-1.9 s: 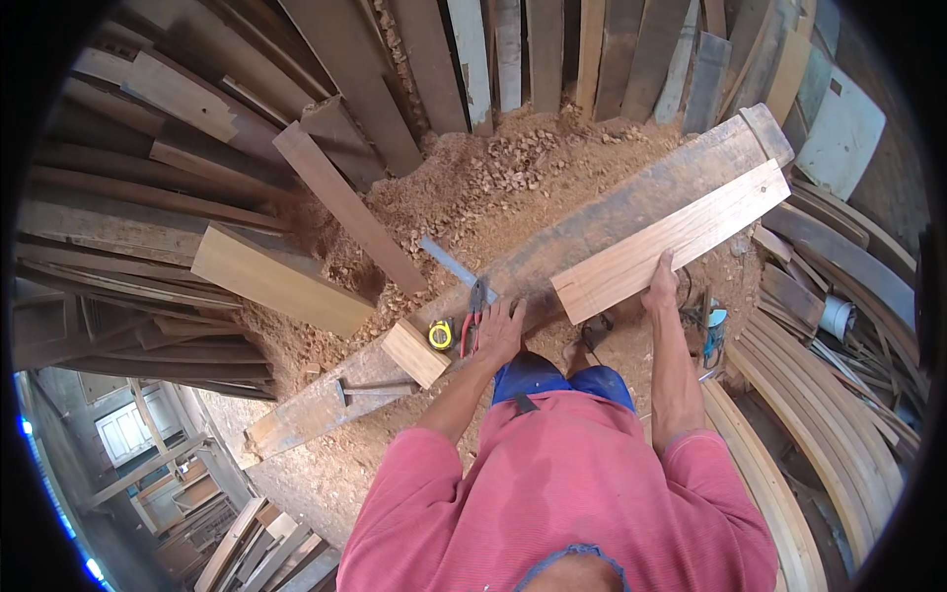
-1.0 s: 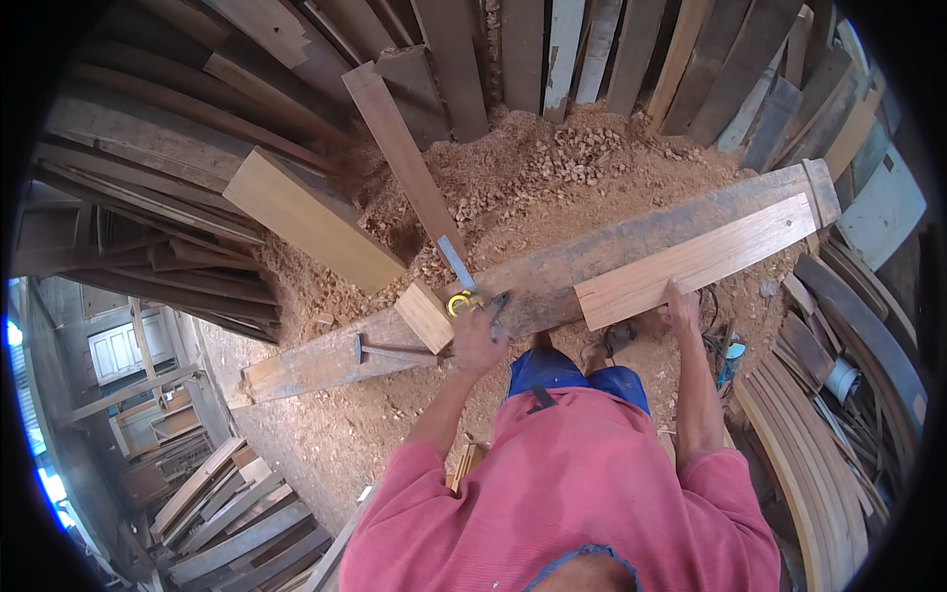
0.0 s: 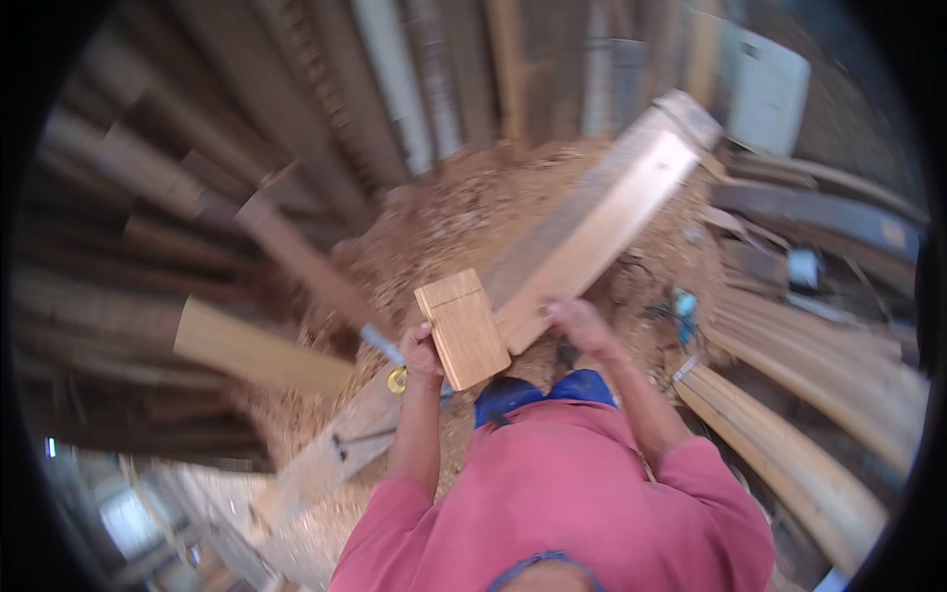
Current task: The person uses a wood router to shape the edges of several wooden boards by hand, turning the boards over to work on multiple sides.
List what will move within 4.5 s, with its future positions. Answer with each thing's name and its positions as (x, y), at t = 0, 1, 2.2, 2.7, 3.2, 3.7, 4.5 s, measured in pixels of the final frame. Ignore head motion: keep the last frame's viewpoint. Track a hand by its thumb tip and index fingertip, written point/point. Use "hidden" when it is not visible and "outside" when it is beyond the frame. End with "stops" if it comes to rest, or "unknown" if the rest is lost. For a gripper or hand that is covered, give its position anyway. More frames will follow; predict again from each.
long pale wooden board: (604, 240) (607, 218) (617, 211) (624, 193) (647, 183) (649, 177) (626, 190)
short wooden block: (462, 329) (703, 277) stops
teal wood router with D-handle: (685, 315) (685, 315) (685, 315) (685, 315) (685, 315) (673, 318) (777, 275)
left hand: (434, 328)/(450, 294) (541, 319)/(553, 262) (556, 290)/(568, 235) (625, 209)/(637, 168) (630, 199)/(651, 165) (639, 199)/(656, 162) (627, 204)/(641, 167)
right hand: (555, 307)/(550, 304) (670, 295)/(666, 300) (626, 371)/(621, 373) (705, 353)/(700, 360) (669, 339)/(661, 348) (675, 338)/(669, 337) (762, 302)/(770, 294)

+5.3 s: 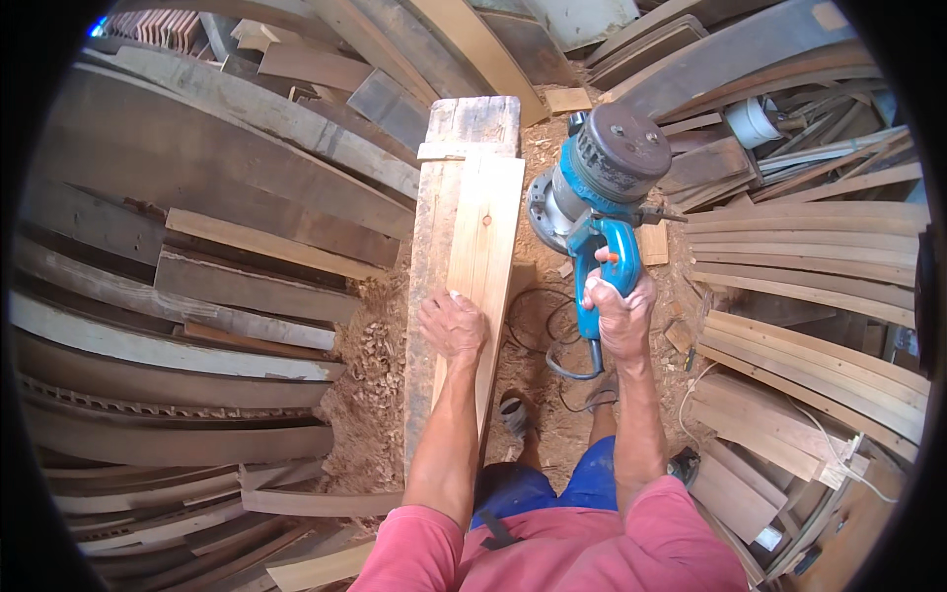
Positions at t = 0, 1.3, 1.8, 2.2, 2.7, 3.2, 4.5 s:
teal wood router with D-handle: (599, 185) (506, 172) (505, 167) (505, 218) (499, 187) (509, 145) (494, 207)
right hand: (595, 281)/(600, 256) (506, 245)/(516, 227) (512, 239)/(520, 221) (502, 298)/(514, 279) (498, 260)/(510, 244) (511, 211)/(517, 196) (494, 278)/(506, 260)

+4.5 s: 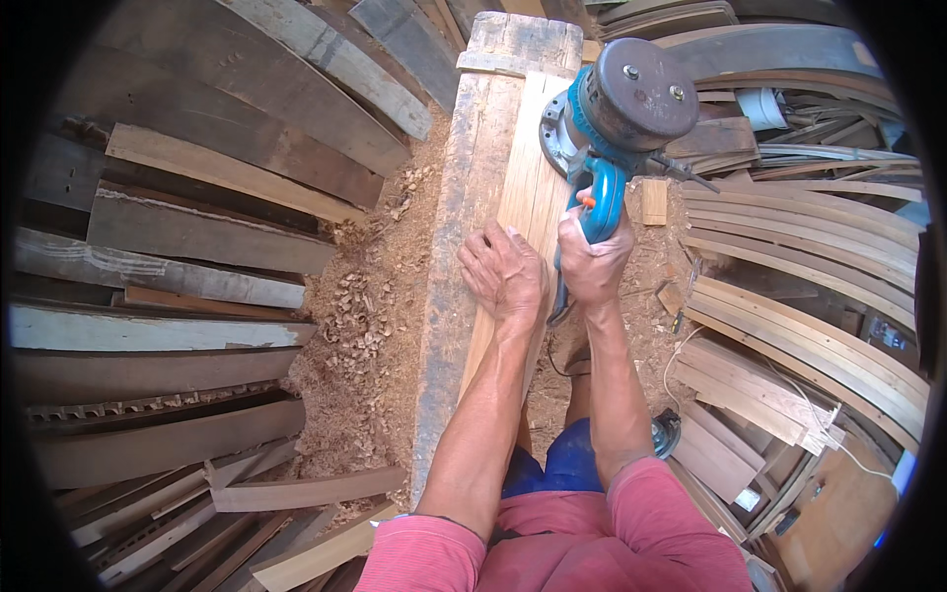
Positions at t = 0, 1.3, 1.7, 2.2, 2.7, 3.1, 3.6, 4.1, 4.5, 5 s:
long pale wooden board: (522, 237) (525, 235) (517, 238) (520, 256) stops
teal wood router with D-handle: (614, 126) (618, 66) (613, 146) (594, 222) (602, 169) (606, 149) (610, 78) (610, 125) (581, 267) (592, 216)
left hand: (512, 234)/(492, 226) (509, 230)/(491, 226) (504, 228)/(487, 226) (485, 302)/(478, 301) stops
right hand: (566, 216)/(582, 195) (578, 134)/(591, 116) (576, 245)/(588, 226) (539, 322)/(558, 298) (547, 270)/(564, 250) (555, 245)/(571, 226) (572, 165)/(579, 145) (576, 224)/(584, 210) (526, 362)/(540, 343) (533, 317)/(548, 297)

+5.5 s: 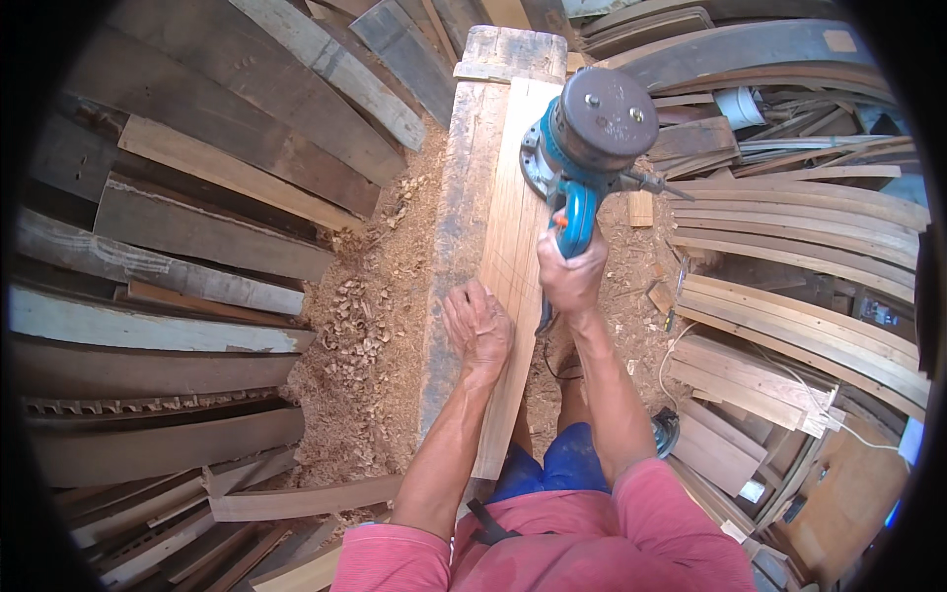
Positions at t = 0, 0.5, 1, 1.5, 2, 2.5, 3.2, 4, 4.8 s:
teal wood router with D-handle: (589, 144) (596, 71) (567, 303) (571, 275) (577, 235) (582, 182) (592, 71) (552, 339) (570, 273)
left hand: (485, 293)/(479, 292) (487, 289)/(480, 292) (482, 287)/(475, 291) (483, 292)/(475, 286) (485, 290)/(477, 290) (483, 291)/(477, 291) (481, 291)/(476, 294) (462, 390)/(460, 384) (466, 390)/(461, 385)
right hand: (544, 236)/(556, 219) (566, 148)/(572, 127) (525, 384)/(538, 371) (516, 364)/(531, 346) (524, 331)/(540, 310) (534, 278)/(548, 262) (559, 143)/(566, 122) (509, 422)/(521, 408) (517, 363)/(534, 343)

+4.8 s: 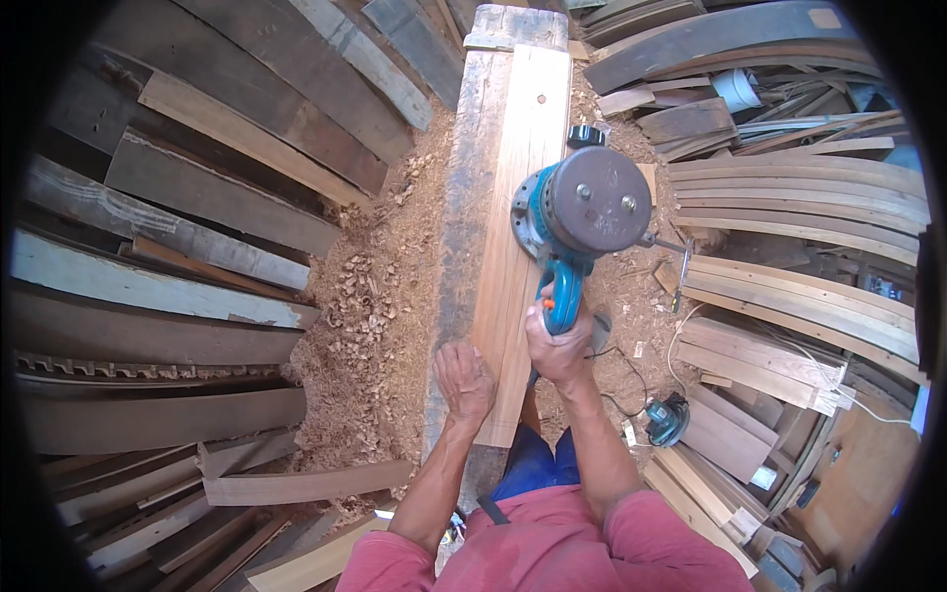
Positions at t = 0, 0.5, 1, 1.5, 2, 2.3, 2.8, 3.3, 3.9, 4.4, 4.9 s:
long pale wooden board: (509, 216) (522, 221) (520, 232) (517, 233) (511, 239) (509, 236) (522, 237) (507, 242) stops
teal wood router with D-handle: (580, 216) (593, 60) (590, 169) (563, 323) (572, 281) (575, 252) (590, 108) (575, 220) (543, 362) (559, 338) (570, 301)
left hand: (476, 351)/(471, 347) (477, 351)/(473, 349) (482, 347)/(478, 341) (481, 341)/(475, 341) (484, 339)/(477, 339) (483, 340)/(478, 339) (482, 343)/(478, 343) (478, 345)/(474, 341) (471, 373)/(468, 364) stops
right hand: (531, 309)/(547, 289) (565, 127)/(568, 110) (561, 262)/(567, 248) (522, 410)/(534, 393) (524, 374)/(537, 358) (529, 347)/(542, 332) (558, 191)/(562, 168) (544, 312)/(552, 298) (507, 443)/(517, 432) (512, 422)/(525, 406) (520, 391)/(532, 375)

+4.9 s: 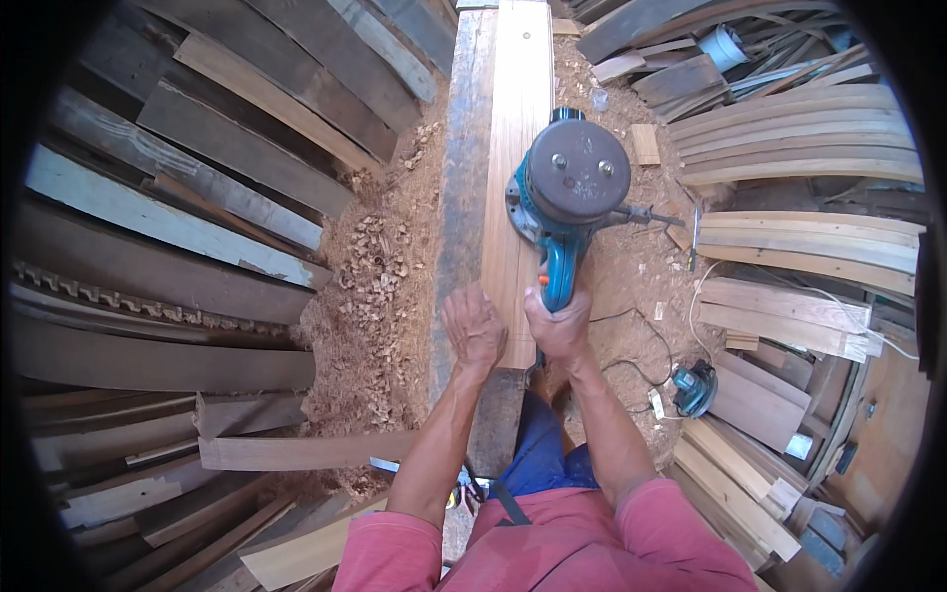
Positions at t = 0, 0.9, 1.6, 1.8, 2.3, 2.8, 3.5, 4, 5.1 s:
long pale wooden board: (511, 166) (512, 180) (519, 173) (516, 175) (517, 179) (510, 180) (519, 184) (510, 186) (507, 195)
teal wood router with D-handle: (568, 188) (565, 106) (547, 329) (549, 318) (558, 289) (561, 237) (570, 98) (552, 334) (563, 243)
left hand: (484, 299)/(480, 294) (479, 296)/(477, 292) (471, 290)/(472, 280) (472, 291)/(476, 280) (480, 293)/(478, 280) (483, 293)/(478, 280) (483, 291)/(479, 278) (468, 363)/(471, 334) (470, 362)/(472, 330)
right hand: (529, 291)/(540, 273) (539, 194)/(544, 177) (515, 418)/(526, 407) (514, 405)/(525, 398) (518, 383)/(529, 367) (524, 333)/(536, 318) (544, 182)/(549, 165) (527, 423)/(536, 405) (527, 336)/(535, 321)

